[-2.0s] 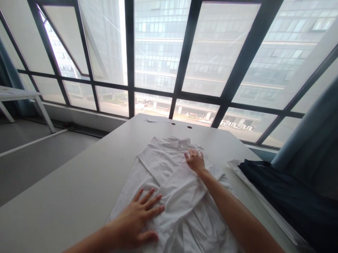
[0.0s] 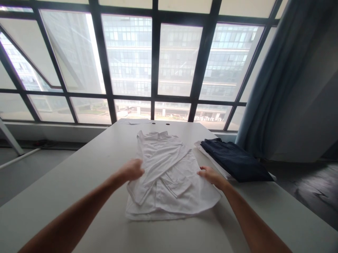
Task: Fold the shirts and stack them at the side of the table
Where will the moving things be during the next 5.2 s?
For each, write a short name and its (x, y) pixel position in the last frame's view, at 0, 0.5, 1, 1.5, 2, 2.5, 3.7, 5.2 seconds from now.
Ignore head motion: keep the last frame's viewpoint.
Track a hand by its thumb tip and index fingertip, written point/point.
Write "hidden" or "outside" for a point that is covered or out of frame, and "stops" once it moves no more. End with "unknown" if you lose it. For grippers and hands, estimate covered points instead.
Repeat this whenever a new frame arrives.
white button-up shirt: (166, 176) (168, 177) (157, 178) (156, 179) (154, 173) (156, 167) (156, 167) (152, 164)
left hand: (141, 173)/(142, 173) (154, 177)/(155, 171) (152, 189)/(156, 174) (152, 201)/(157, 184) (167, 164)/(168, 158) (169, 147)/(167, 142) (152, 149)/(152, 143) (124, 160)/(128, 169)

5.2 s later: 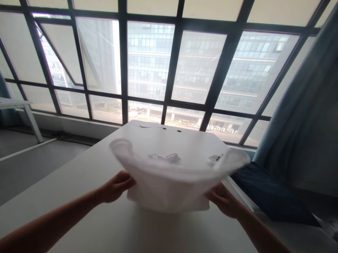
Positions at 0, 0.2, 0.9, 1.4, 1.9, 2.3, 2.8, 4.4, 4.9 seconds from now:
white button-up shirt: (169, 184) (165, 169) (166, 181) (165, 185) (164, 183) (165, 199) (163, 198) (178, 195) (221, 166)
left hand: (137, 174)/(139, 183) (145, 160)/(147, 171) (148, 173)/(143, 171) (141, 195)/(142, 189) (158, 194)/(156, 180) (158, 208)/(156, 193) (158, 177)/(156, 166) (163, 204)/(161, 187) (159, 202)/(161, 189)
right hand: (199, 187)/(194, 199) (186, 167)/(184, 180) (187, 181)/(190, 179) (192, 199)/(191, 187) (168, 194)/(173, 180) (169, 208)/(175, 194) (171, 178)/(172, 169) (194, 177)/(198, 182) (229, 142)/(228, 142)

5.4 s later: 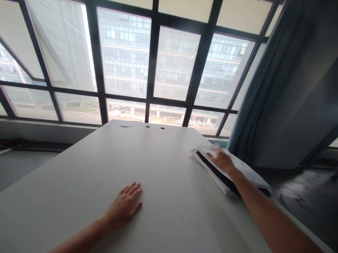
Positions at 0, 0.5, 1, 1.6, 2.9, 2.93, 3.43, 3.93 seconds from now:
white button-up shirt: (213, 163) (231, 168) (231, 168) (231, 168) (153, 199) (154, 199) (154, 195) (153, 195)
left hand: (140, 202)/(143, 189) (144, 174)/(140, 165) (144, 175)/(140, 166) (145, 177)/(141, 168) (144, 175)/(144, 171) (145, 177)/(145, 172) (136, 167)/(136, 171) (138, 169)/(136, 172)

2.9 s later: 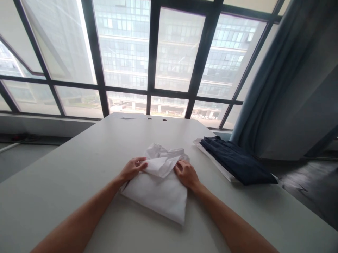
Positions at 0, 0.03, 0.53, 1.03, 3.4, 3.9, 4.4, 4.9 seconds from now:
white button-up shirt: (157, 184) (158, 184) (157, 181) (157, 181) (152, 231) (152, 216) (156, 216) (153, 220)
left hand: (148, 162)/(148, 158) (149, 164)/(148, 160) (139, 154)/(139, 158) (141, 156)/(140, 159) (44, 144)/(44, 135) (149, 193)/(152, 190) (157, 204)/(161, 204) (156, 184)/(155, 187)
right hand: (174, 164)/(175, 161) (176, 164)/(177, 160) (182, 162)/(187, 154) (181, 165)/(184, 167) unknown

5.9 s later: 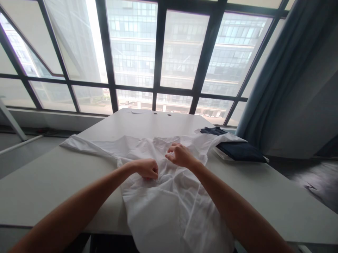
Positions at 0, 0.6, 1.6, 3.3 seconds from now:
left hand: (158, 180)/(155, 181) (167, 154)/(160, 158) (165, 155)/(164, 159) (157, 144)/(156, 146)
right hand: (168, 155)/(170, 153) (164, 152)/(166, 154) (166, 157)/(167, 159) (174, 145)/(178, 146)

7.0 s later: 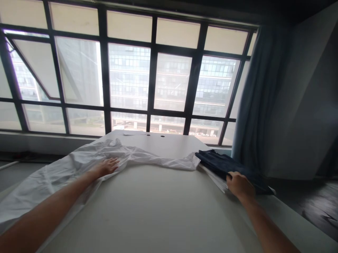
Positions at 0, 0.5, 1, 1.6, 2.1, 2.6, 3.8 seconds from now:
white button-up shirt: (90, 169) (14, 202) stops
navy blue shirt: (230, 169) (167, 208) (159, 220) (150, 237) (140, 194) (132, 234) (134, 236)
left hand: (117, 166)/(120, 162) (133, 174)/(134, 180) (138, 219)/(147, 198) (137, 206)/(138, 203) (126, 190)/(130, 186) (132, 215)/(140, 212) (83, 157)/(86, 151)
right hand: (229, 175)/(228, 173) (155, 199)/(151, 189) unknown

